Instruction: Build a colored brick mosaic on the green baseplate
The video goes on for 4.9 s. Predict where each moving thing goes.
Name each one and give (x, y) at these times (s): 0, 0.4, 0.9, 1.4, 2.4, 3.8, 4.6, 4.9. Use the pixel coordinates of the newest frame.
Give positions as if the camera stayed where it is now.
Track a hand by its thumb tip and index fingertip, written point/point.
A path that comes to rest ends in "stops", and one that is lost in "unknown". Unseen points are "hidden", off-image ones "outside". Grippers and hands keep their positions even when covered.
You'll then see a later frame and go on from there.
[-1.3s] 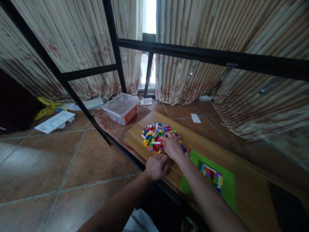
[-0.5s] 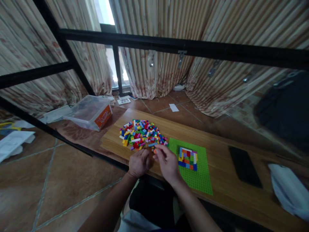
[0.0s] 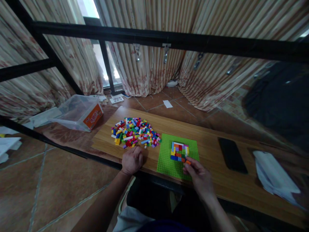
orange brick: (187, 161) (185, 155) (180, 153) (183, 155) hidden (179, 155) stops
small lilac brick: hidden hidden hidden hidden hidden hidden (182, 166) (193, 159)
right hand: (186, 164)/(185, 159) (184, 156)/(183, 153) (181, 152)/(180, 150) (185, 150)/(185, 146) (183, 148)/(185, 142) (154, 148)/(152, 148) (182, 167)/(180, 163) (193, 160)/(192, 158)

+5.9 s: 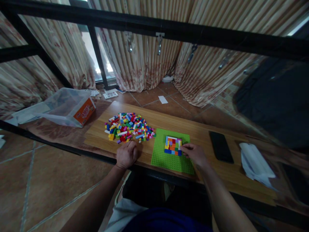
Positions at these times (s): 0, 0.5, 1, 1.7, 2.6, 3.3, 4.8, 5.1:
small lilac brick: (182, 147) (176, 146) (170, 144) hidden hidden hidden hidden hidden
long light blue brick: hidden hidden hidden hidden (146, 139) (183, 150) (178, 150) (180, 152)
right hand: (179, 147)/(181, 148) (190, 144)/(190, 147) (172, 145)/(170, 145) (138, 140)/(135, 137) (145, 140)/(146, 139) (184, 151)/(185, 150) (182, 154)/(180, 152) (183, 155)/(182, 155)

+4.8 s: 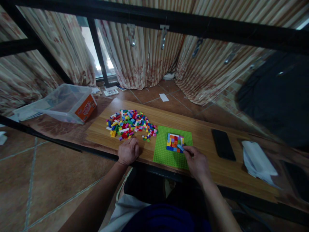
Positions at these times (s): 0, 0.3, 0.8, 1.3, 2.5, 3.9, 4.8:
right hand: (185, 150)/(182, 149) (186, 152)/(184, 151) (182, 152)/(178, 150) (183, 152)/(179, 150) (184, 154)/(177, 151) (156, 137)/(154, 134) (137, 124)/(133, 120)

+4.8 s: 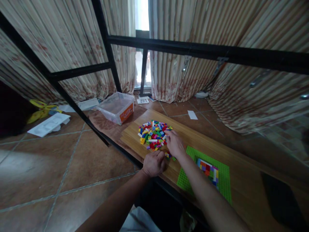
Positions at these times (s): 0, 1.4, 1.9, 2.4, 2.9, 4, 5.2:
dark blue brick: hidden (165, 152) (166, 153) (165, 155) (215, 176) (213, 179) (208, 178)
small light blue brick: hidden (167, 153) (173, 154) (172, 159) (171, 163) stops
left hand: (164, 160)/(164, 161) (166, 156)/(165, 153) (163, 154)/(164, 152) (163, 155)/(165, 154) stops
right hand: (168, 137)/(164, 132) (169, 153)/(166, 152) (174, 155)/(172, 154) (168, 157)/(163, 153) (217, 179)/(214, 173) (221, 181)/(213, 176) (212, 174)/(227, 171)

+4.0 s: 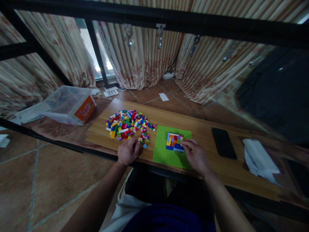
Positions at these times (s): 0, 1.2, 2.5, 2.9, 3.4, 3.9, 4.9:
small light blue brick: (145, 146) (145, 146) (145, 146) (145, 146) (148, 148) (154, 149) hidden
right hand: (184, 146)/(179, 145) (178, 143)/(189, 137) (185, 150)/(184, 146) (144, 151)/(144, 147) (148, 148)/(144, 145) (155, 150)/(152, 147) (119, 132)/(116, 129)

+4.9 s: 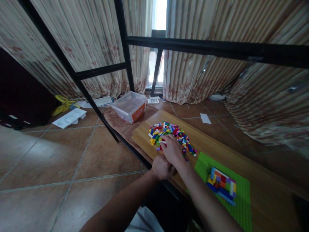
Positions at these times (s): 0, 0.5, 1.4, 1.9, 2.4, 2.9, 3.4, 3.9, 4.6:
small yellow brick: hidden hidden hidden (173, 135) (178, 157) (174, 156) (177, 157) (174, 160) hidden
left hand: (176, 164)/(175, 163) (176, 166)/(174, 166) (175, 164)/(174, 165) (174, 164)/(174, 165) (177, 163)/(179, 153) (175, 160)/(176, 155) (178, 162)/(179, 154) (178, 162)/(176, 158) (177, 163)/(176, 158)
right hand: (162, 141)/(160, 137) (162, 143)/(157, 138) (173, 134)/(171, 128) (175, 136)/(171, 132) (181, 160)/(177, 149) (183, 157)/(183, 149) (181, 158)/(179, 150) (182, 156)/(179, 151) (182, 155)/(178, 155)

